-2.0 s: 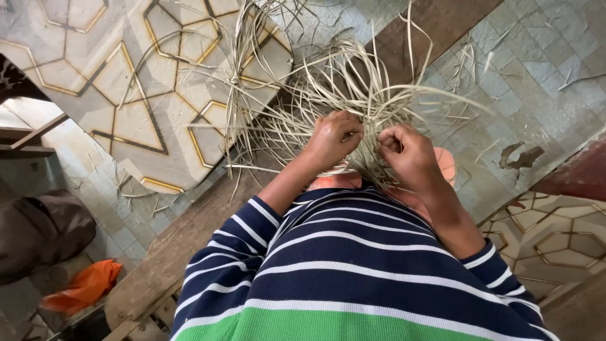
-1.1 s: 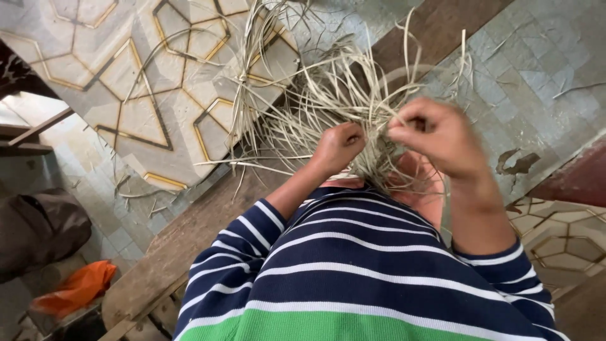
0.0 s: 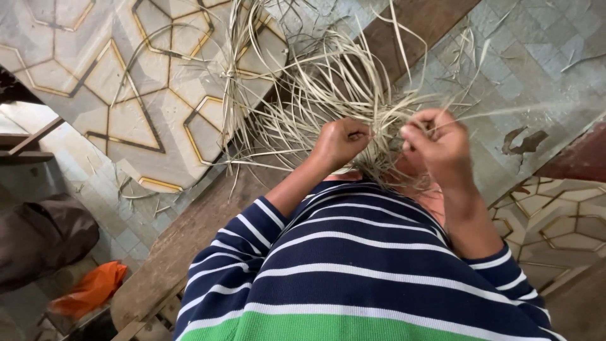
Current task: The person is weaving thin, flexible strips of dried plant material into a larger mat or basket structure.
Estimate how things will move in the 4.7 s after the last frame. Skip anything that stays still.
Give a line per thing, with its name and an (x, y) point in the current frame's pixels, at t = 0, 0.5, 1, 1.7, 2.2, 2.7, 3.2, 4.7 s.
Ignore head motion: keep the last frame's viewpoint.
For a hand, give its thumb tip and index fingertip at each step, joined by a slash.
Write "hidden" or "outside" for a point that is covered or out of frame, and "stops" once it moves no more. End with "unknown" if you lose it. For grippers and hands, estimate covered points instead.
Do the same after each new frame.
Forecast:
left hand: (371, 142)/(371, 133) (373, 145)/(372, 141) (368, 151)/(368, 147) (364, 143)/(363, 139) (362, 143)/(364, 140) (366, 143)/(359, 143) (373, 156)/(362, 152) (367, 150)/(361, 148)
right hand: (405, 132)/(412, 125) (377, 147)/(383, 146) (368, 154)/(378, 154) (359, 150)/(368, 151) (365, 159)/(368, 161) (377, 146)/(380, 135) (358, 130)/(368, 120) (368, 152)/(370, 157)

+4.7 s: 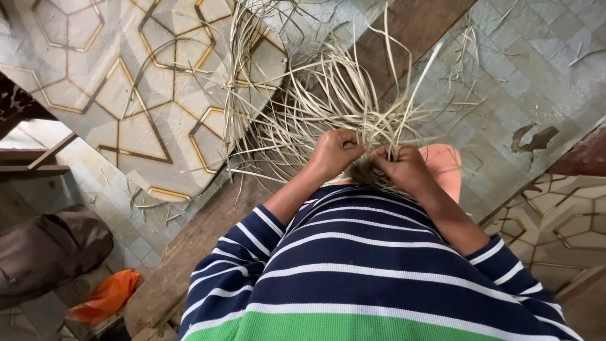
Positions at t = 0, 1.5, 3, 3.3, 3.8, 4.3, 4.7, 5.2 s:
partly woven straw piece with loose strands: (369, 147) (368, 148) (359, 144) (365, 146) (359, 143) (363, 137) (361, 133) (366, 139)
left hand: (367, 153)/(361, 151) (364, 148)/(359, 142) (345, 134)/(346, 132) (360, 132)/(363, 126) (269, 60)/(262, 62) (363, 135)/(359, 131) (355, 120)/(340, 135) (361, 133)/(358, 124)
right hand: (368, 155)/(370, 160) (358, 131)/(362, 125) (495, 192)/(439, 219) (356, 169)/(377, 153) (361, 175)/(368, 183) (362, 170)/(364, 174) (406, 194)/(401, 181) (357, 117)/(363, 113)

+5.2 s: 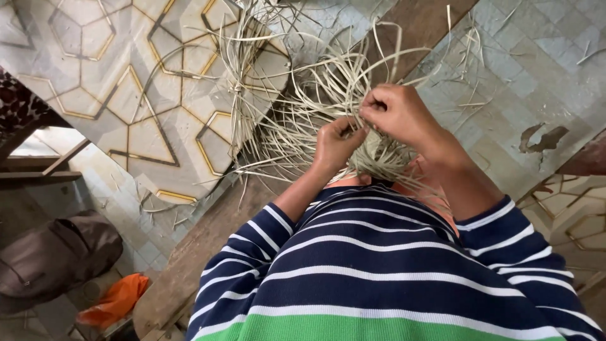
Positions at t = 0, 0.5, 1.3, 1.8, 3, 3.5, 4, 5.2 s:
partly woven straw piece with loose strands: (369, 137) (367, 134) (374, 116) (369, 119) (353, 128) (357, 129) (356, 137) (359, 138)
tied bundle of dried strips: (238, 88) (238, 88) (238, 88) (238, 88) (238, 88) (239, 84) hidden (168, 149)
left hand: (364, 132)/(362, 123) (360, 122)/(356, 118) (367, 120)/(363, 117) (359, 116)/(356, 116) (327, 99)/(327, 101) (233, 84)/(217, 87) (75, 21)/(82, 21) (346, 109)/(350, 107)
right hand: (360, 116)/(366, 112) (386, 125)/(385, 136) (325, 139)/(328, 138) (319, 151)/(319, 150) (356, 116)/(358, 116) (356, 128)/(360, 127) (360, 127)/(361, 133) (362, 127)/(363, 124)

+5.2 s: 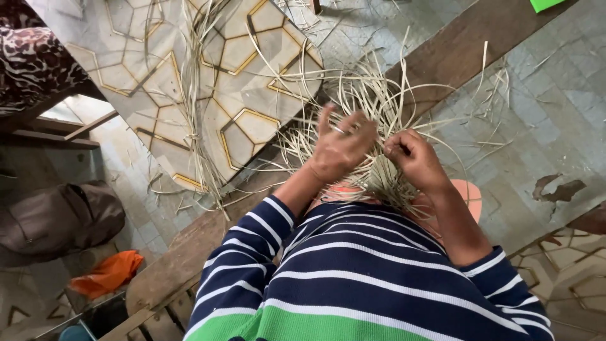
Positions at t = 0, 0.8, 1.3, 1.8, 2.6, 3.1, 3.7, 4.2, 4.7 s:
partly woven straw piece with loose strands: (379, 159) (375, 157) (385, 160) (382, 163) (386, 170) stops
left hand: (372, 130)/(377, 129) (358, 153)/(361, 149) (218, 62)/(221, 49) (357, 127)/(363, 130) (384, 162)/(373, 155) (379, 167)/(377, 162) (381, 167)/(380, 165) (372, 167)/(374, 163) (378, 171)/(379, 165)
right hand: (384, 149)/(385, 147) (376, 155)/(379, 152) (388, 152)/(388, 156) (387, 155)/(390, 153) (392, 161)/(396, 155) (387, 175)/(399, 170) (385, 152)/(391, 150) (386, 149)/(391, 147) (387, 163)/(391, 156)

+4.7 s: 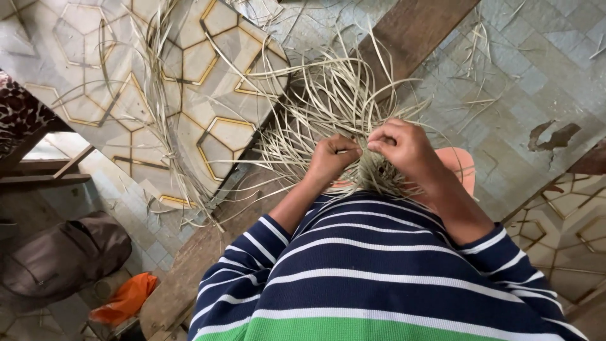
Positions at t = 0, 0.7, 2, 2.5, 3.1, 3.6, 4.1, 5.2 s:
partly woven straw piece with loose strands: (367, 157) (371, 158) (369, 138) (376, 145) (378, 143) (378, 150) (371, 155) (380, 162)
left hand: (361, 155)/(361, 148) (365, 159)/(366, 156) (363, 136)/(364, 138) (372, 141)/(369, 144) (363, 144)/(361, 149) (367, 151)/(366, 150) (364, 158)/(366, 154) (373, 160)/(375, 155)
right hand: (367, 145)/(370, 138) (359, 143)/(361, 139) (439, 0)/outside (380, 135)/(387, 139) (457, 125)/(458, 129) (401, 147)/(394, 139) (359, 140)/(359, 134) (403, 161)/(402, 159)

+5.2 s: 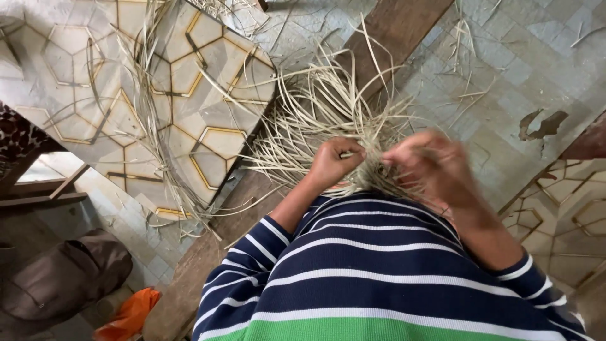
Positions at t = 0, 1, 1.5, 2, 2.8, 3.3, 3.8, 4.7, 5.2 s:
partly woven straw piece with loose strands: (369, 159) (359, 158) (360, 157) (357, 158) (358, 162) stops
left hand: (363, 158)/(365, 154) (345, 158)/(350, 152) (355, 153)/(357, 147) (350, 156)/(345, 153) (353, 164)/(345, 159) (350, 163)/(350, 158) (361, 156)/(362, 151) (356, 157)/(347, 156) (352, 155)/(353, 149)
right hand: (391, 156)/(389, 155) (367, 169)/(368, 167) (364, 162)/(365, 162) (357, 146)/(359, 135) (337, 138)/(346, 134) (361, 178)/(357, 169) (367, 170)/(378, 172) (349, 139)/(351, 141) (349, 148)/(348, 137)

